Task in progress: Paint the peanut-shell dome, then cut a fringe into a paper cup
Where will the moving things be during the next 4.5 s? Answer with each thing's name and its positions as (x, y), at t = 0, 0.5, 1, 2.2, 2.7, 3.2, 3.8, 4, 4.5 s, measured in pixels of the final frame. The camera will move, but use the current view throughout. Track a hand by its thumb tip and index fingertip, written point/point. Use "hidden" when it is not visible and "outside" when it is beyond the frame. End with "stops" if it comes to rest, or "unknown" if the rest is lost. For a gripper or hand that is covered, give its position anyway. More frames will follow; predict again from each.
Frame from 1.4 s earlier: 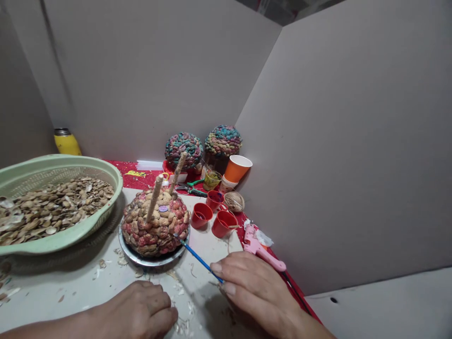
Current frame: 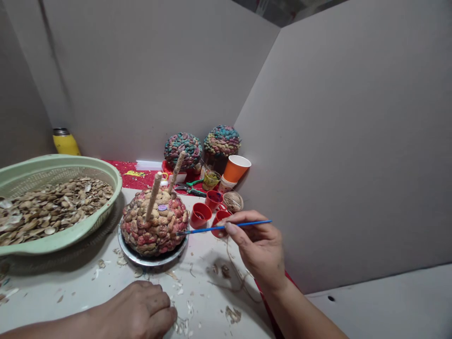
thin blue paintbrush: (222, 228) (230, 229) (226, 224) (222, 206) (235, 201) (209, 214) (220, 221) (214, 228) (211, 237)
right hand: (224, 224)/(225, 223) (231, 224)/(232, 223) (232, 221)/(231, 221) (220, 202)/(221, 205) (243, 196)/(245, 199) (214, 209)/(214, 212) (221, 219)/(223, 219) (214, 229)/(216, 227) (215, 240)/(215, 240)

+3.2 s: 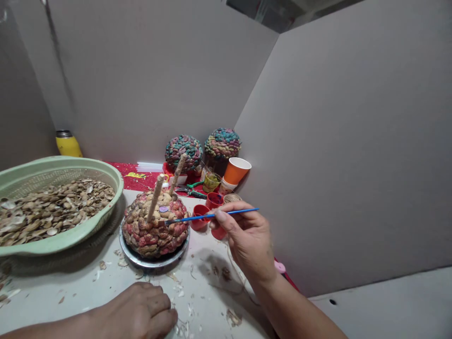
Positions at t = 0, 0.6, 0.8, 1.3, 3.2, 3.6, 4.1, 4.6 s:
thin blue paintbrush: (210, 216) (221, 222) (215, 229) (213, 238) (223, 267) (220, 272) (229, 277) (236, 275)
left hand: (168, 320)/(170, 334) (169, 317)/(173, 332) (168, 317)/(172, 331) (168, 319)/(171, 332) (106, 317)/(112, 313) (167, 222)/(149, 161) (194, 198)/(184, 155) (190, 187)/(188, 168)
right hand: (215, 211)/(215, 214) (222, 221)/(224, 221) (215, 231)/(217, 229) (216, 241)/(216, 241) (232, 276)/(230, 281) (230, 281)/(221, 282) (237, 288)/(232, 284) (244, 289)/(242, 286)

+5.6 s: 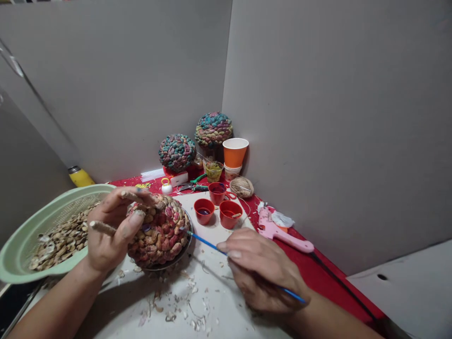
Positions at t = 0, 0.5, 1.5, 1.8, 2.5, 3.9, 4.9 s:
thin blue paintbrush: (230, 255) (257, 190) (259, 193) (251, 198) (212, 256) (224, 230) (235, 218)
left hand: (140, 212)/(143, 194) (123, 210)/(124, 202) (132, 212)/(131, 202) (130, 215)/(130, 202) (132, 217)/(131, 202) (125, 213)/(132, 203) (187, 282)/(196, 272)
right hand: (237, 261)/(226, 260) (258, 190)/(256, 191) (258, 186)/(265, 190) (256, 192)/(262, 193) (222, 261)/(203, 262) (225, 229)/(220, 230) (236, 219)/(235, 219)

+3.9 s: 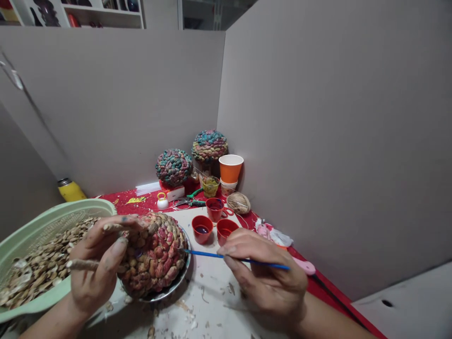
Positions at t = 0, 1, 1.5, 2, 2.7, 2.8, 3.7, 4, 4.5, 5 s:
thin blue paintbrush: (230, 257) (239, 242) (240, 260) (193, 279) (205, 280) (219, 275) (235, 226) (241, 222) (241, 225) (268, 215)
painted peanut-shell dome with two sticks: (153, 254) (150, 246) (148, 252) (146, 257) (149, 256) (145, 257) (141, 257) (146, 255) (148, 255) (143, 257)
left hand: (122, 237)/(130, 224) (189, 321)/(198, 307) unknown
right hand: (229, 254)/(227, 259) (239, 243)/(240, 244) (237, 261)/(236, 262) (205, 276)/(187, 291) (217, 280)/(197, 290) (228, 278)/(213, 286) (231, 222)/(237, 224) (235, 220)/(241, 222) (234, 223)/(243, 224) (268, 212)/(280, 212)

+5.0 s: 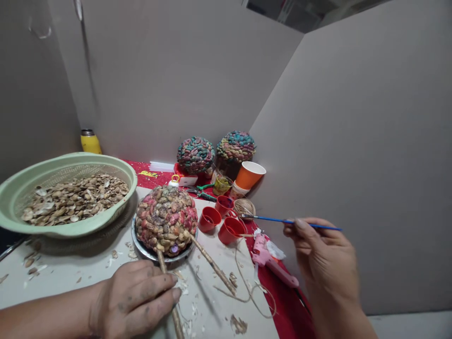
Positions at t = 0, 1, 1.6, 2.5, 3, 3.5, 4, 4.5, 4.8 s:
thin blue paintbrush: (291, 222) (231, 236) (235, 238) (225, 255) (219, 275) (216, 276) (223, 272) (231, 253) (241, 259)
right hand: (297, 219)/(301, 223) (233, 234)/(236, 237) (238, 236)/(242, 240) (222, 256)/(223, 259) (226, 276)/(220, 289) (223, 279)/(212, 289) (235, 280)/(223, 285) (230, 255)/(228, 258) (240, 261)/(242, 264)

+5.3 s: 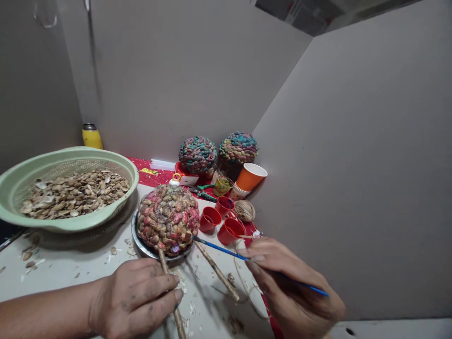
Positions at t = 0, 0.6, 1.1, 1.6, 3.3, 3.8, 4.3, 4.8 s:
thin blue paintbrush: (253, 262) (251, 254) (233, 255) (236, 267) (338, 272) (325, 245) (268, 224) (256, 222)
painted peanut-shell dome with two sticks: (168, 220) (169, 220) (168, 220) (168, 220) (178, 215) (205, 229) (194, 223) (201, 223)
left hand: (156, 316)/(179, 298) (157, 321)/(179, 300) (153, 312)/(176, 298) (153, 306)/(177, 295) (192, 296)/(249, 285) (229, 237)/(251, 223) (213, 180)/(209, 168) unknown
right hand: (247, 263)/(251, 267) (250, 255)/(255, 256) (236, 258)/(236, 264) (236, 266)/(229, 266) (320, 283)/(327, 275) (327, 241)/(301, 237) (269, 218)/(264, 223) (252, 219)/(250, 225)

